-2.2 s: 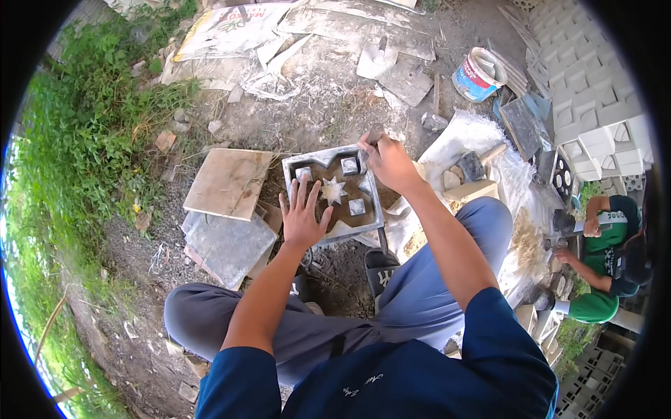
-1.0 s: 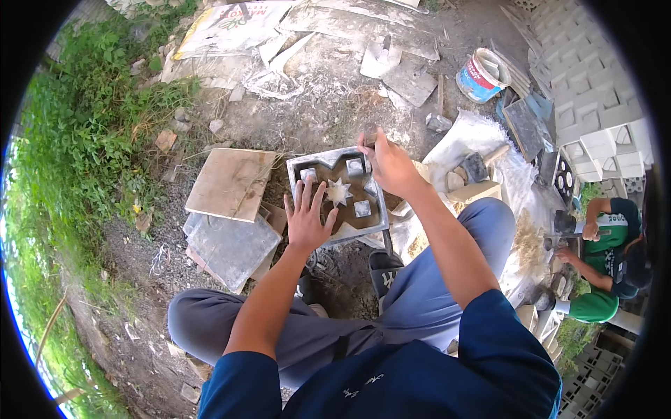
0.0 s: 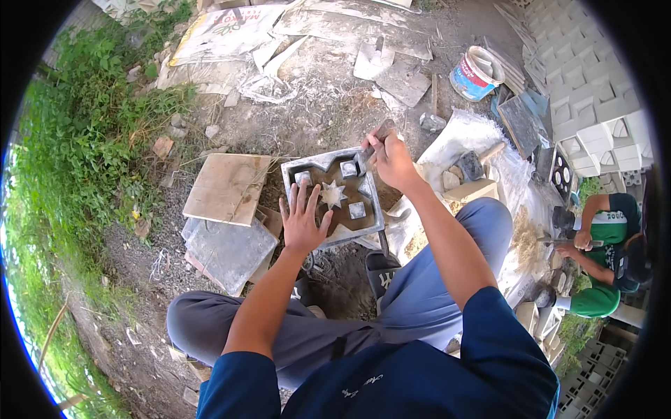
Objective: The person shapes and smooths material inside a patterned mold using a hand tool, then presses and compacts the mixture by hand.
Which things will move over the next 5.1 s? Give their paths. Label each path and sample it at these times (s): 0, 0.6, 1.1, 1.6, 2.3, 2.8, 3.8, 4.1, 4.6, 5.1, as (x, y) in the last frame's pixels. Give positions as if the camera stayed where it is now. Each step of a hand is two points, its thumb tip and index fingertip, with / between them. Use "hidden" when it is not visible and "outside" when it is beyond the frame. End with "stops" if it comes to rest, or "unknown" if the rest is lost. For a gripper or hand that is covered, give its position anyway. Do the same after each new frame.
metal tamping tool with flat head: (375, 142) (373, 152) (366, 155) (358, 166) (363, 170) (359, 172) (356, 178) (358, 174) (359, 174) (362, 177)
right hand: (371, 138)/(372, 136) (370, 141)/(373, 141) (361, 152)/(368, 145) (352, 165)/(361, 160) (352, 176)/(364, 166) (351, 178)/(358, 171) (347, 184)/(353, 179) (348, 178)/(355, 176) stops

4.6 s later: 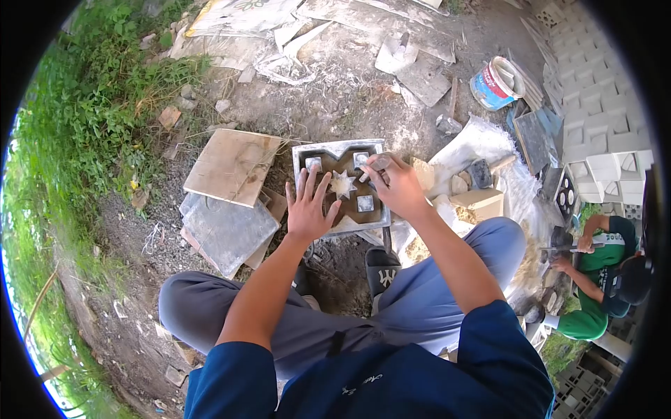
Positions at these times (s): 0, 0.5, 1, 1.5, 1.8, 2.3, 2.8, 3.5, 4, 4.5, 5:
right hand: (366, 168)/(373, 167) (364, 171)/(373, 167) (368, 169)/(378, 162) (367, 170)/(375, 160) (365, 174)/(370, 163) (366, 170)/(367, 159) (362, 178)/(361, 162) (367, 175)/(372, 161) (369, 182)/(370, 164) (370, 171)/(373, 156) (362, 177)/(366, 163)

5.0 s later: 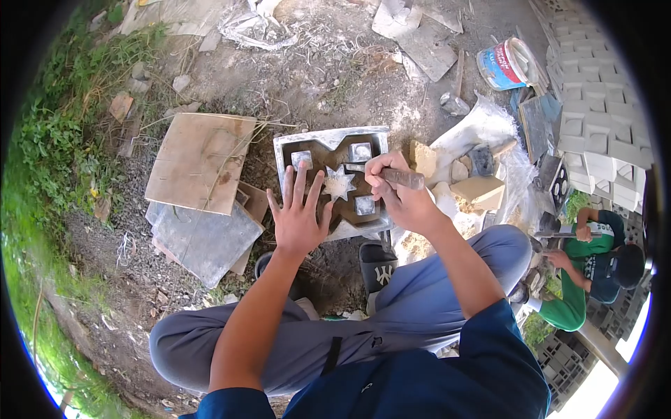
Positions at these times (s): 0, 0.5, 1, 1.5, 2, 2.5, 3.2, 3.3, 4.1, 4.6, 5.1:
metal tamping tool with flat head: (389, 174) (391, 185) (397, 206) (389, 186) (386, 184) (405, 166) (380, 157) (374, 151) (383, 139) (382, 144) (373, 146)
right hand: (369, 186)/(376, 171) (382, 193)/(394, 179) (384, 202)/(390, 183) (393, 195)/(383, 179) (383, 193)/(380, 176) (400, 157)/(419, 142) (376, 153)/(386, 138) (366, 153)/(376, 136) (371, 143)/(381, 129) (364, 143)/(380, 132) (361, 150)/(374, 140)

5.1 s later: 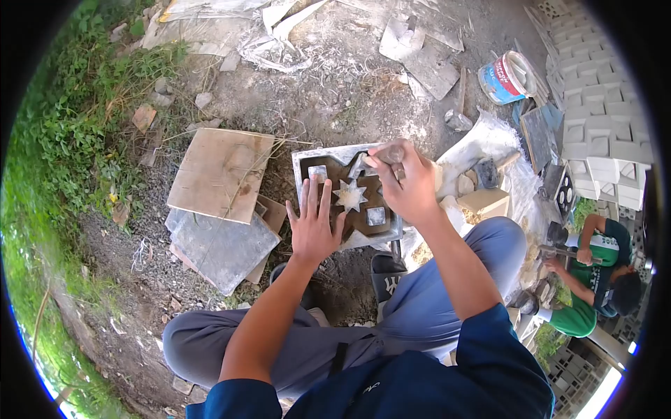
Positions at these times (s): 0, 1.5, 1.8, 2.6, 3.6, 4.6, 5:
metal tamping tool with flat head: (382, 157) (384, 168) (379, 165) (417, 158) (344, 158) (355, 165) (349, 156)
right hand: (371, 161)/(382, 152) (381, 167)/(389, 159) (380, 167)/(379, 159) (444, 146)/(459, 135) (349, 166)/(342, 150) (353, 169)/(351, 157) (346, 160)/(348, 149)

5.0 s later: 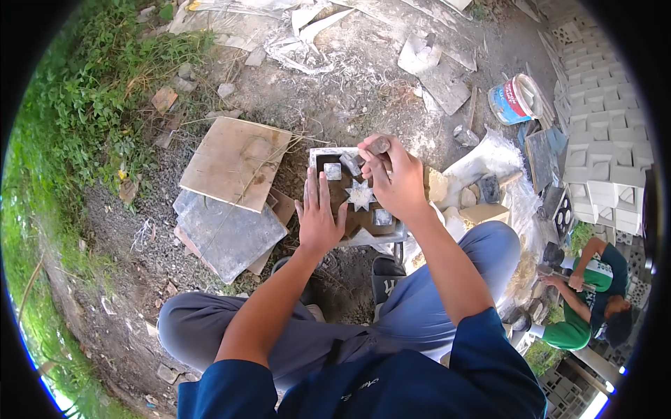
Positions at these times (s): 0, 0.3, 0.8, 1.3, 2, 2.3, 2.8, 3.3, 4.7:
metal tamping tool with flat head: (369, 152) (372, 153) (370, 155) (368, 162) (369, 167) (367, 177) (355, 188) (346, 198) (358, 191)
left hand: (344, 205)/(320, 172) (350, 208)/(318, 170) (346, 209)/(309, 173) (345, 208)/(304, 171) (346, 207)/(304, 176) (345, 205)/(303, 175) (346, 209)/(306, 178) (345, 209)/(304, 179) (316, 191)/(315, 186)
right hand: (366, 156)/(369, 145) (366, 155)/(370, 150) (371, 157)/(370, 147) (360, 164)/(369, 158) (360, 170)/(371, 163) (358, 177)/(362, 167) (347, 188)/(350, 182) (332, 195)/(341, 188) (346, 192)/(351, 184)

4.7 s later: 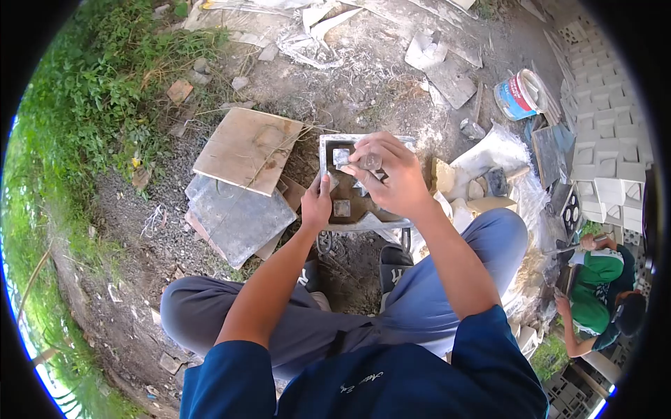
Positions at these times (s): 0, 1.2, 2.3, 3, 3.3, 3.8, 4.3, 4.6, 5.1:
metal tamping tool with flat head: (364, 163) (328, 165) (323, 163) (333, 177) (332, 175) (334, 177) (334, 177) (338, 173) (335, 170)
left hand: (325, 175)/(325, 172) (324, 185)/(326, 202) stops
right hand: (352, 165)/(357, 156) (336, 115)/(332, 146) (325, 126)/(322, 149) (338, 138)/(339, 162) (337, 130)/(341, 156) (343, 135)/(340, 160) (341, 137)/(340, 158) (344, 129)/(342, 152) (342, 132)/(339, 149)

